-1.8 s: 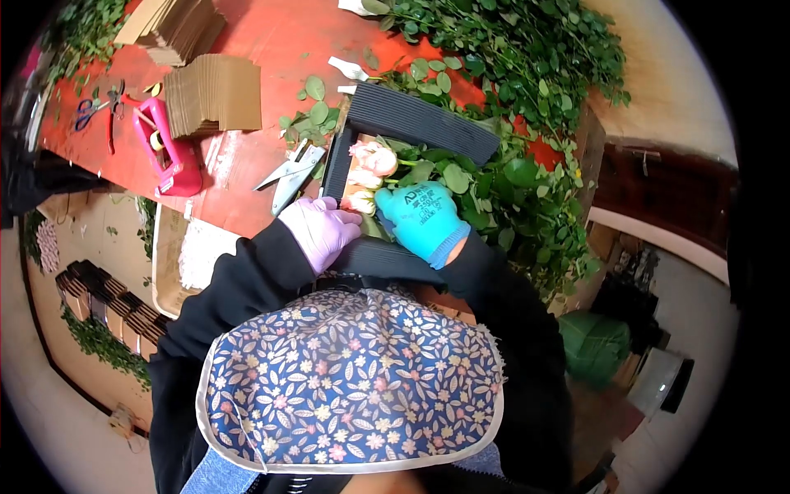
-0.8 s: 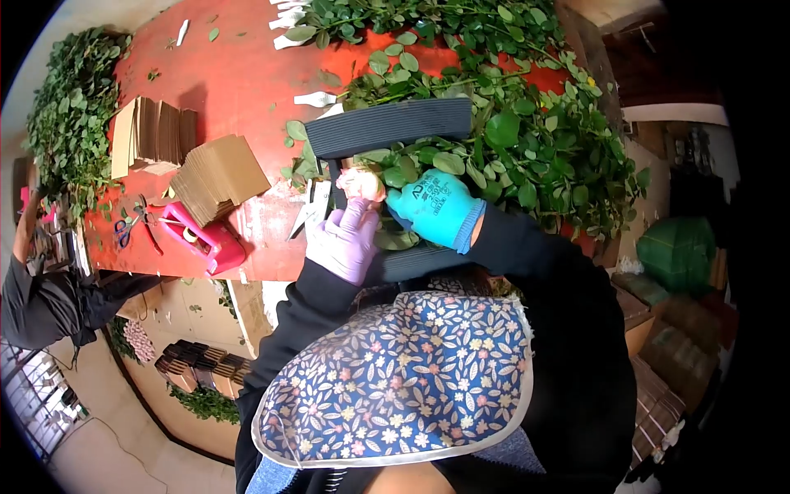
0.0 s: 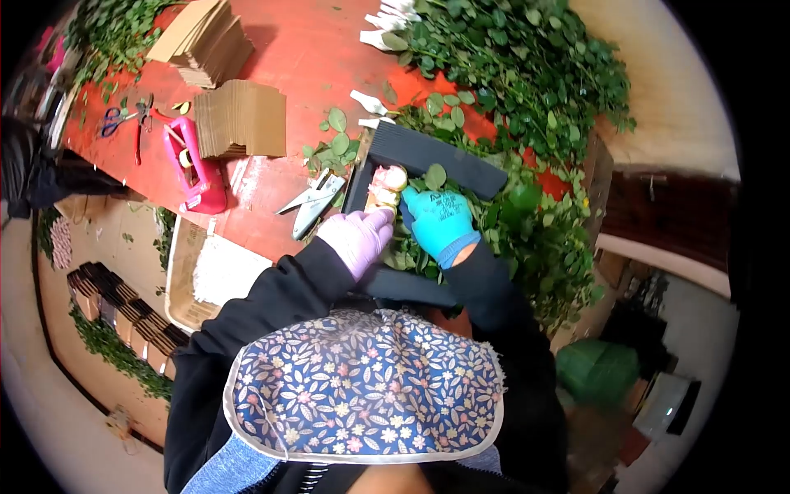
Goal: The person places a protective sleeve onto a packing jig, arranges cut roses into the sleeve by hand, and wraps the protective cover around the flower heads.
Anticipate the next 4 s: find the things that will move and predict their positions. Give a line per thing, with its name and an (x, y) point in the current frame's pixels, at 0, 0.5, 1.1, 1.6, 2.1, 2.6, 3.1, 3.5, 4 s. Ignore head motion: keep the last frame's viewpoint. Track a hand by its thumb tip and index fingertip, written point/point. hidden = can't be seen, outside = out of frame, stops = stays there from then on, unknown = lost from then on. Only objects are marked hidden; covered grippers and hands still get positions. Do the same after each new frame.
bunch of pink roses with leafy stems: (462, 225) (456, 212) (456, 215) (461, 219) (458, 220) (453, 217) (463, 224) (478, 225) (481, 223)
left hand: (383, 239)/(390, 220) (388, 224)/(390, 206) (389, 227)/(395, 209) (362, 249)/(383, 214) (392, 254)/(397, 238) (378, 261)/(381, 245) (373, 242)/(390, 223) (386, 243)/(400, 220) (383, 237)/(405, 206)
right hand: (408, 211)/(407, 200) (417, 219)/(408, 191) (409, 210)/(395, 177) (412, 212)/(414, 193) (412, 216)/(413, 197) (398, 222)/(408, 219) (406, 229)/(413, 224) (417, 220)/(421, 219) (421, 207)/(422, 194)

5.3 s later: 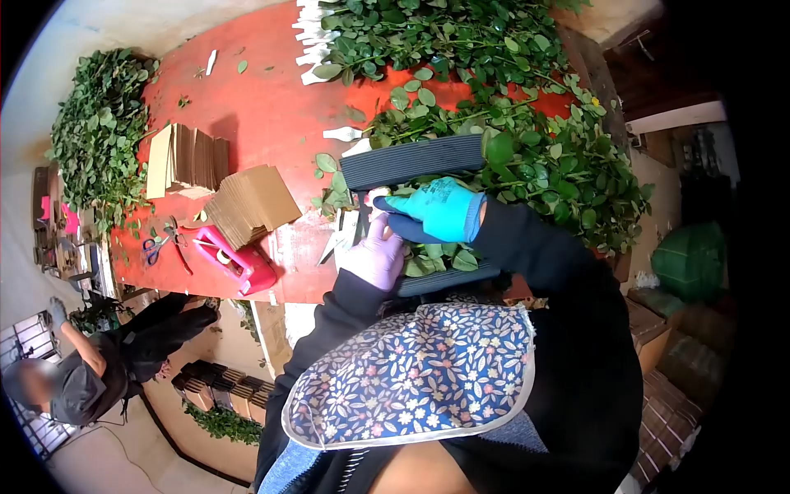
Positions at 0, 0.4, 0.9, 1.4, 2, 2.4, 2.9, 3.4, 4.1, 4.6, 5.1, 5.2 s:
bunch of pink roses with leafy stems: (459, 204) (453, 209) (458, 206) (454, 211) (440, 216) (458, 205) (460, 210) (458, 204) (470, 197) (491, 189) stops
brown cardboard sheet: hidden hidden hidden hidden (248, 203) (267, 232) (267, 283) (387, 310) (415, 297) (402, 221) stops
left hand: (394, 250)/(403, 231) (391, 229)/(398, 217) (391, 237)/(398, 215) (394, 240)/(391, 205) (254, 205)/(233, 199) (275, 218)/(266, 211) (240, 251)/(269, 248) (393, 291)/(403, 265) (424, 279)/(411, 252) (377, 223)/(371, 224) (413, 244)/(398, 206) (412, 244)/(397, 204)
right hand: (397, 226)/(382, 202) (412, 200)/(404, 183) (415, 196)/(421, 190) (414, 196)/(420, 192) (419, 211)/(421, 189) (402, 232)/(402, 200) (431, 239)/(428, 227) (422, 244)/(420, 233) (417, 224)/(425, 218) (413, 219)/(416, 228) (419, 220)/(432, 228) (439, 242)/(446, 218)

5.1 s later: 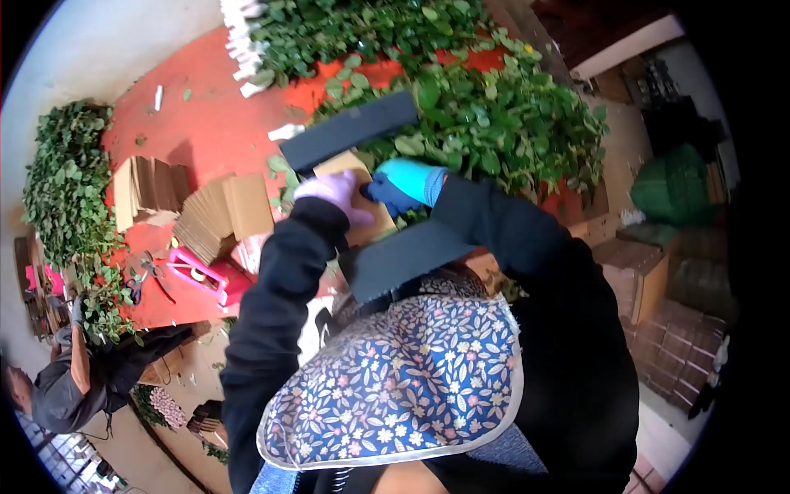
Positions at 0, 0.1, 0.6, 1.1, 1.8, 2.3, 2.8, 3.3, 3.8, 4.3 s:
black corrugated protective sleeve: (380, 198) (380, 198) (377, 220) (375, 182) (386, 186) (381, 179) (380, 183) (383, 182) (379, 180) (387, 179)
brown cardboard sheet: (354, 198) (355, 197) (358, 198) (354, 166) (334, 176) stops
left hand: (369, 220)/(346, 187) (367, 221)/(345, 185) (369, 221)/(342, 189) (363, 182)/(351, 181) (379, 237)/(361, 212) (370, 239)/(353, 212) (366, 238)/(348, 212) (370, 239)/(352, 212) (368, 238)/(349, 211) (375, 231)/(359, 205)
right hand: (368, 194)/(386, 201) (391, 209)/(392, 183) (412, 248)/(399, 235) (378, 187)/(384, 177) (451, 188)/(439, 184) (490, 219)/(476, 197) (437, 207)/(447, 206) (449, 233)/(460, 219) (454, 209)/(456, 205) (469, 251)/(463, 249)

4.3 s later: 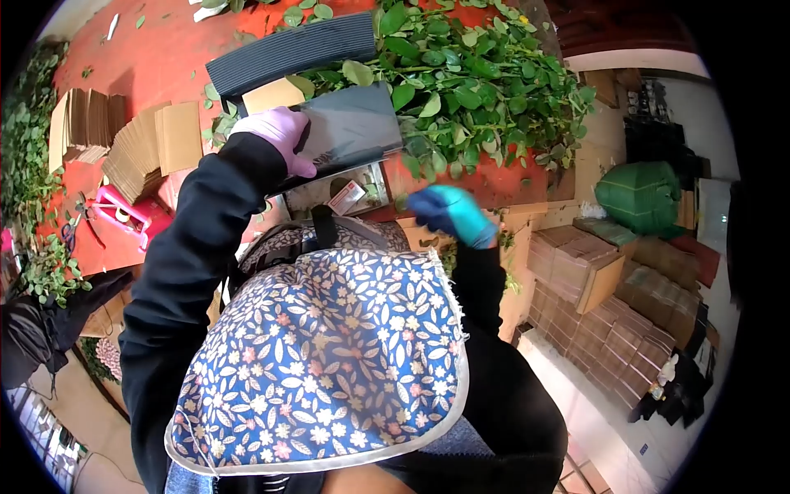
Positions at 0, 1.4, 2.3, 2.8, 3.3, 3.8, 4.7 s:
black corrugated protective sleeve: (331, 114) (293, 135) (312, 128) stops
silver plier stapler: hidden (262, 147) (262, 147) (262, 147) (262, 147) (262, 147) (256, 163)
left hand: (306, 169)/(292, 138) (278, 136)/(273, 116) (263, 143)/(252, 138) (260, 137)/(257, 144) (258, 144)/(256, 157) (254, 146)/(235, 152) (250, 201)/(229, 152)
right hand: (415, 205)/(408, 202) (259, 101)/(254, 90) (307, 123)/(284, 112) (307, 129)/(297, 117) (305, 170)/(294, 116) (294, 184)/(284, 116) (305, 170)/(264, 139)

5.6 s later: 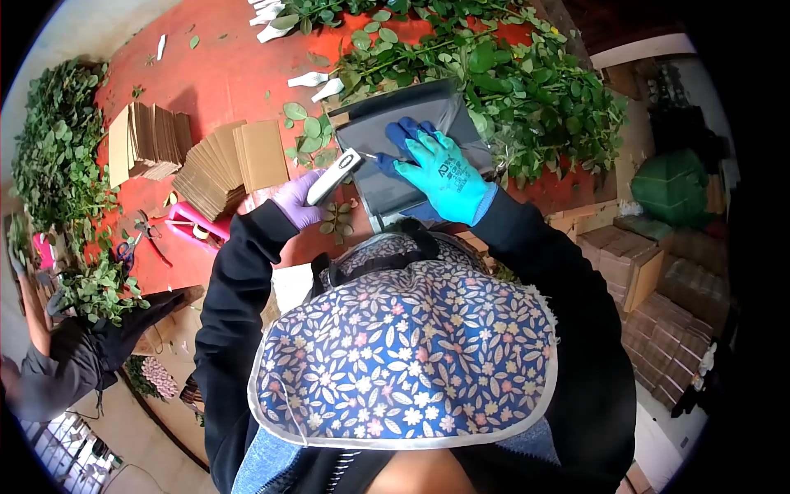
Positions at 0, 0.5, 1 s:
silver plier stapler: (333, 177) (301, 179) (307, 174)
left hand: (324, 215)/(338, 178) (298, 215)/(312, 192) (304, 205)/(316, 180)

